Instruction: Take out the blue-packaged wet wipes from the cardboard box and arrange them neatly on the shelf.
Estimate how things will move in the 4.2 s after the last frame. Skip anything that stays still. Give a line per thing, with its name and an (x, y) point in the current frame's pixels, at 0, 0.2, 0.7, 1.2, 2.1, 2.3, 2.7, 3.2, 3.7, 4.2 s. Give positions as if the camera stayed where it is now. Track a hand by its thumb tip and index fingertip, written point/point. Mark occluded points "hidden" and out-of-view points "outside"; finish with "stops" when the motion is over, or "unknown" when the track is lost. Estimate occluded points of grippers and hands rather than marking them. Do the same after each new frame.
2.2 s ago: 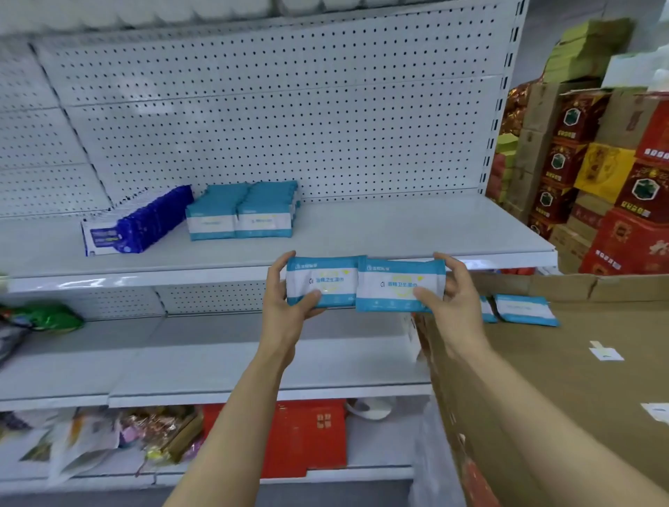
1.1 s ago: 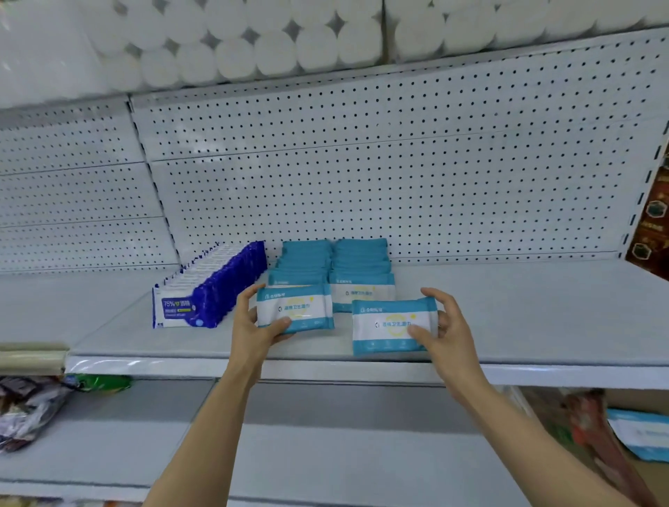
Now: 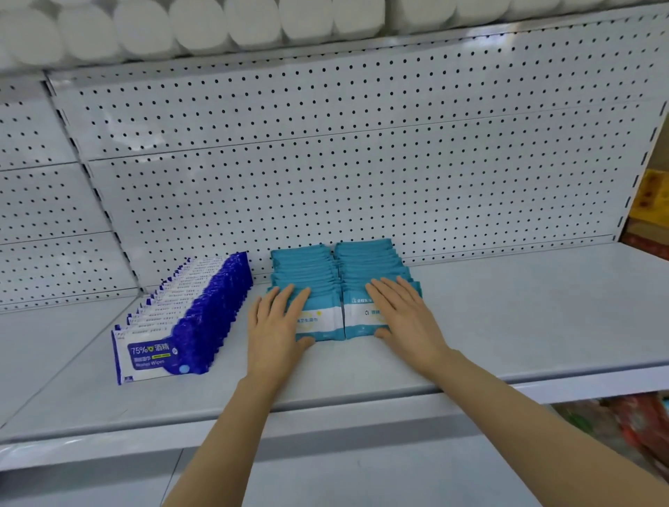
left hand: (313, 340)/(301, 291) (313, 343)/(301, 291) (346, 342)/(336, 304) (542, 396)/(529, 355) outside outside outside/(627, 404) outside/(665, 410) outside outside
right hand: (380, 342)/(375, 290) (380, 344)/(376, 291) (410, 343)/(422, 311) (622, 435)/(643, 396) outside outside outside outside outside outside

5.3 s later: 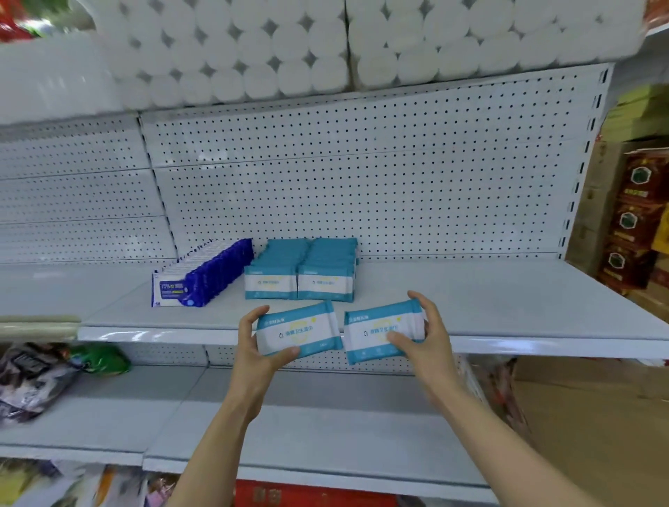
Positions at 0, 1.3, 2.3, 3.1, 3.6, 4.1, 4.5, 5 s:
teal wet wipes pack: (298, 330) (268, 283) (268, 281) (267, 284) (269, 286) (275, 283) (279, 287) (279, 287)
teal wet wipes pack: (384, 330) (327, 291) stops
left hand: (300, 352)/(272, 308) (276, 305)/(275, 269) (288, 298)/(282, 255) (266, 228)/(285, 249) (266, 228)/(288, 245) (287, 299)/(278, 247) (292, 296)/(290, 267) (292, 296)/(290, 254)
right hand: (388, 335)/(406, 293) (324, 310)/(330, 272) (302, 304)/(301, 267) (279, 292)/(296, 260) (278, 292)/(297, 264) (308, 295)/(323, 254) (314, 296)/(332, 269) (313, 291)/(330, 267)

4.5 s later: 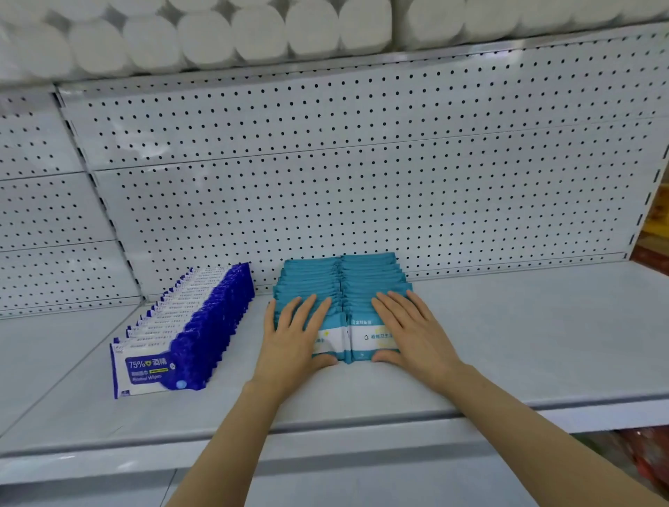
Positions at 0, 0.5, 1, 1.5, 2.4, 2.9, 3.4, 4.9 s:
dark blue and white alcohol wipes pack: (152, 367) (152, 367) (152, 367) (152, 367) (168, 362) (175, 380) (175, 380) (172, 365)
left hand: (337, 355)/(321, 307) (336, 353)/(326, 291) (291, 346)/(274, 295) (166, 392)/(154, 313) (172, 380)/(169, 312) (120, 400)/(102, 342) (148, 457)/(109, 404) (142, 384)/(129, 340)
right hand: (371, 351)/(382, 305) (371, 347)/(382, 304) (327, 346)/(341, 303) (163, 378)/(193, 320) (184, 383)/(193, 326) (275, 356)/(303, 315) (382, 404)/(406, 351) (177, 370)/(180, 331)

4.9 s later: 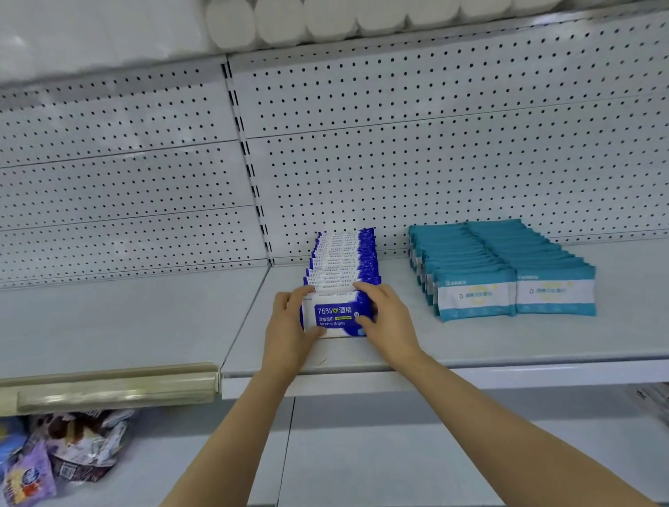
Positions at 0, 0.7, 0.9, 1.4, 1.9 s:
right hand: (359, 314)/(358, 281) (356, 331)/(358, 281) stops

